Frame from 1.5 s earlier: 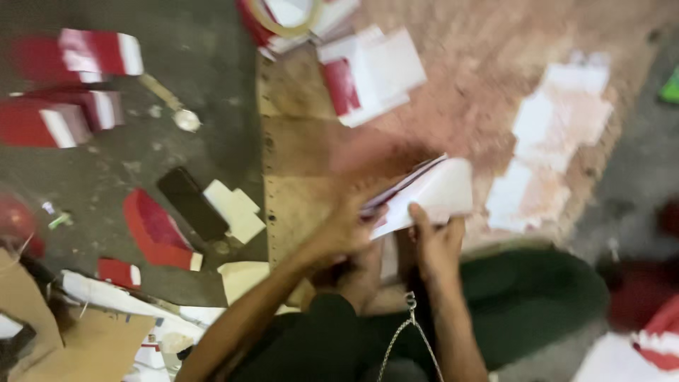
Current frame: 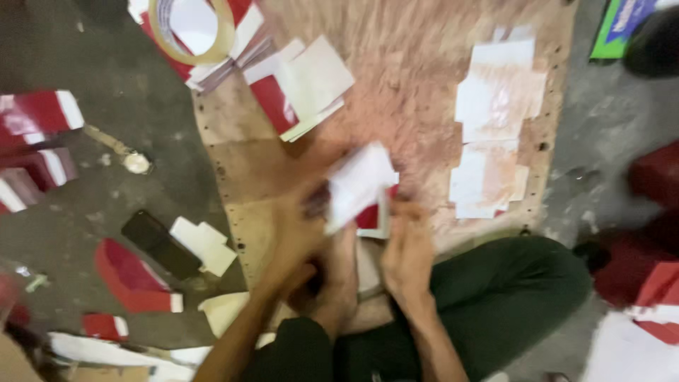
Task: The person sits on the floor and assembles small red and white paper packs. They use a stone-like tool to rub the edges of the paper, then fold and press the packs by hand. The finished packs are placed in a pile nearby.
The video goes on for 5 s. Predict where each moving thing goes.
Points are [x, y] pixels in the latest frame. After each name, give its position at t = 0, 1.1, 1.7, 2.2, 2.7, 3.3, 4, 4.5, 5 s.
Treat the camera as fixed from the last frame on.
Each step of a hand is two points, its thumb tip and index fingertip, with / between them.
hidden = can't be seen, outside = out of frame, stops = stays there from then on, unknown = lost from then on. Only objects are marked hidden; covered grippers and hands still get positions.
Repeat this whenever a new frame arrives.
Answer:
stack of red and white paper blanks: [355, 188] [356, 190] [358, 194] [352, 206] [362, 208] [345, 182] [352, 177] [361, 191] [362, 204]
left hand: [344, 190]/[340, 159] [343, 194]/[338, 166] [340, 216]/[336, 190] [341, 212]/[338, 184] [343, 209]/[339, 180] [343, 212]/[339, 186] [339, 199]/[335, 180] [341, 233]/[339, 205] [338, 240]/[336, 209]
right hand: [400, 163]/[398, 154] [384, 185]/[384, 177] [394, 209]/[387, 200] [397, 215]/[395, 194] [400, 207]/[403, 183] [387, 209]/[390, 191] [383, 219]/[386, 205] [388, 226]/[384, 209] [390, 233]/[387, 222]

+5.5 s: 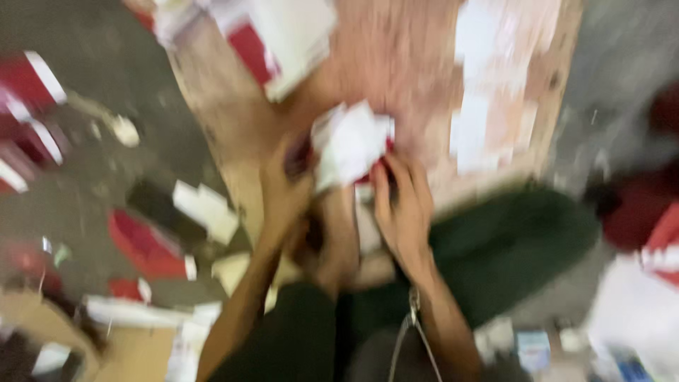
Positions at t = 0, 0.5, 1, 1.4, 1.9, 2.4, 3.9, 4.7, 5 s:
stack of red and white paper blanks: [345, 146] [337, 149] [357, 165] [342, 123] [338, 121] [342, 127] [345, 142] [353, 170] [348, 164]
left hand: [310, 171]/[312, 142] [308, 159]/[298, 133] [336, 188]/[332, 159] [352, 202]/[344, 175] [345, 201]/[339, 175] [335, 194]/[328, 172] [338, 182]/[330, 165] [343, 168]/[331, 148] [338, 169]/[325, 151]
right hand: [382, 186]/[388, 173] [370, 196]/[373, 169] [396, 185]/[397, 181] [388, 188]/[386, 176] [384, 184]/[381, 174] [380, 183]/[380, 169] [378, 185]/[379, 172] [378, 169]/[376, 147] [375, 173]/[380, 148]

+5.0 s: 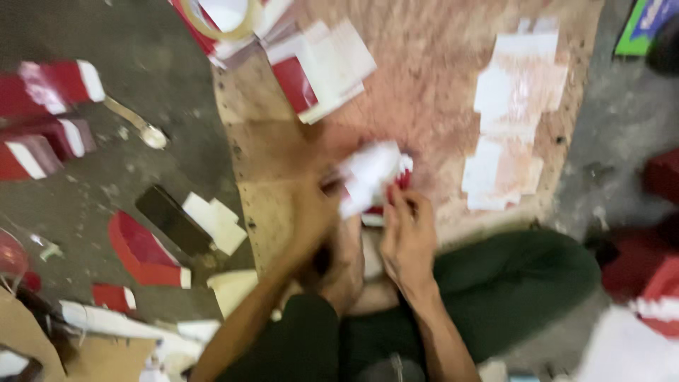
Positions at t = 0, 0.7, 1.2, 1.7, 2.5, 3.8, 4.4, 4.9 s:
stack of red and white paper blanks: [364, 178] [367, 185] [368, 191] [366, 177] [354, 169] [379, 175] [366, 172] hidden
left hand: [354, 182]/[343, 164] [363, 190]/[351, 171] [358, 187]/[329, 164] [359, 193]/[342, 168] [360, 196]/[343, 176] [366, 181]/[352, 176] [363, 181]/[351, 167] [369, 174]/[367, 153]
right hand: [392, 188]/[399, 165] [390, 191]/[392, 178] [391, 200]/[395, 179] [387, 205]/[394, 191] [384, 216]/[392, 199] [397, 201]/[416, 181] [379, 208]/[387, 189] [396, 203]/[391, 180]

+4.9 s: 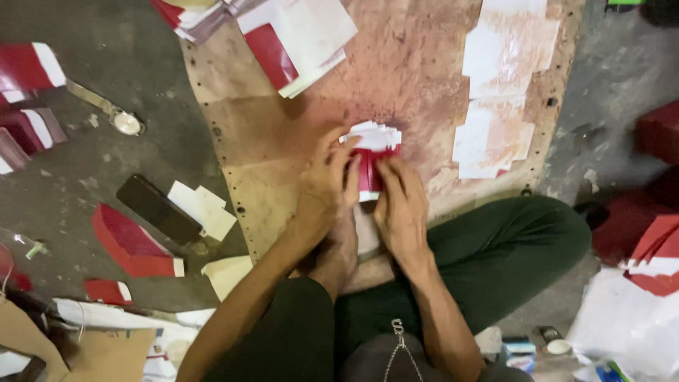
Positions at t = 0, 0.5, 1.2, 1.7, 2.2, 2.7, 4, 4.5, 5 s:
stack of red and white paper blanks: [297, 41] [297, 41] [316, 117] [352, 146] [342, 158] [361, 161] [355, 187] [346, 177] [335, 136]
pile of folded red paper packs: [372, 161] [352, 157] [373, 175] stops
left hand: [357, 154]/[354, 133] [363, 191]/[363, 151] [299, 128]/[297, 112] [328, 175]/[326, 140] [316, 193]/[314, 148] [330, 186]/[329, 157] [344, 195]/[334, 164] [334, 169]/[330, 143] [331, 160]/[332, 156]
right hand: [386, 183]/[380, 160] [375, 114]/[379, 98] [349, 132]/[361, 108] [374, 158]/[386, 160] [356, 183]/[381, 158] [378, 202]/[381, 189] [387, 188]/[386, 168] [385, 183]/[387, 163] [380, 184]/[381, 163]

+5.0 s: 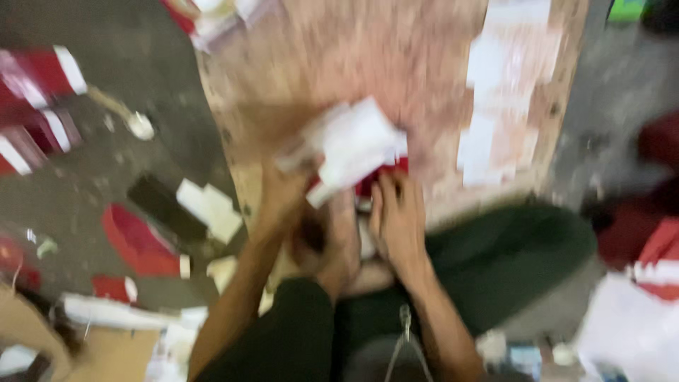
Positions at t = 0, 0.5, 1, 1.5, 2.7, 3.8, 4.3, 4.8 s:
stack of red and white paper blanks: [345, 146] [344, 132] [365, 158] [341, 167] [363, 173] [345, 161] [337, 154] [334, 142]
left hand: [340, 169]/[341, 166] [347, 185]/[336, 161] [344, 200]/[338, 176] [311, 165]/[306, 137] [349, 202]/[342, 175] [358, 202]/[347, 182] [353, 209]/[343, 188] [353, 203]/[340, 181]
right hand: [386, 191]/[387, 170] [381, 191]/[386, 175] [386, 189]/[394, 173] [401, 218]/[417, 188] [388, 197]/[387, 188] [383, 210]/[390, 193] [382, 216]/[388, 197] [383, 208]/[387, 187]

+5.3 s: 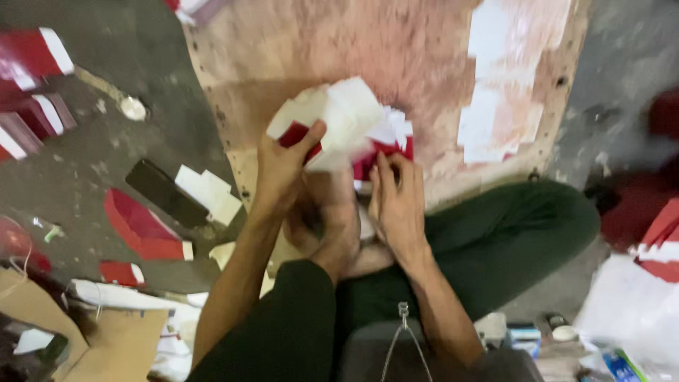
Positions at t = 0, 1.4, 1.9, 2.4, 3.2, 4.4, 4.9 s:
stack of red and white paper blanks: [327, 122] [355, 163] [318, 140] [328, 157] [348, 170] hidden hidden
pile of folded red paper packs: [385, 151] [385, 151] [385, 151] [385, 151] [385, 151] [343, 174] [349, 171]
left hand: [352, 186]/[336, 162] [351, 176]/[337, 162] [329, 141]/[322, 134] [330, 158]/[323, 152] [341, 173]/[332, 164] [365, 198]/[362, 146] [366, 176]/[373, 116]
right hand: [377, 190]/[383, 168] [378, 192]/[381, 176] [371, 204]/[378, 183] [369, 201]/[375, 188] [361, 203]/[369, 186] [367, 130]/[405, 90] [390, 179]/[408, 147]

